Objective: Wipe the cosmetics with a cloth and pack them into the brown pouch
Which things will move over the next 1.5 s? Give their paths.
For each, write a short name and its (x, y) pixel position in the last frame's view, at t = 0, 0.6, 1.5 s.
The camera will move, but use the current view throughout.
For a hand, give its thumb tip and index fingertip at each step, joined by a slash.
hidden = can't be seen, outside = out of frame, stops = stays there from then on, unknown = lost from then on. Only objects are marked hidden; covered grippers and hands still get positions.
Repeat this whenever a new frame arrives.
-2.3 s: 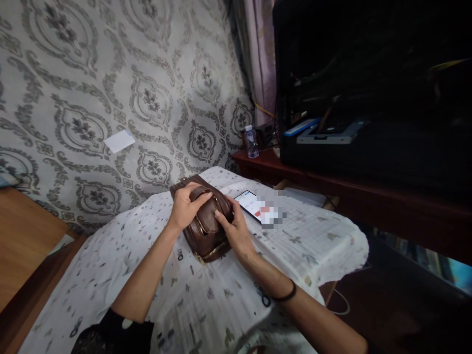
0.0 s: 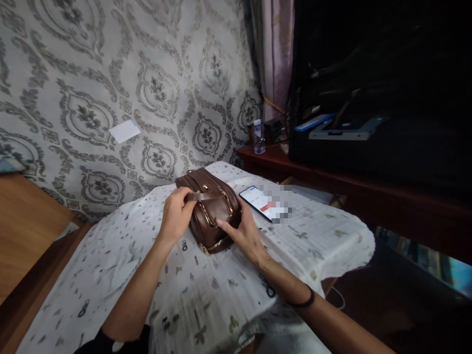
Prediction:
left hand: (194, 196)/(195, 202) (199, 203)/(199, 211) (204, 204)/(205, 210)
right hand: (217, 218)/(233, 195) (212, 219)/(234, 195) (209, 213)/(232, 195)

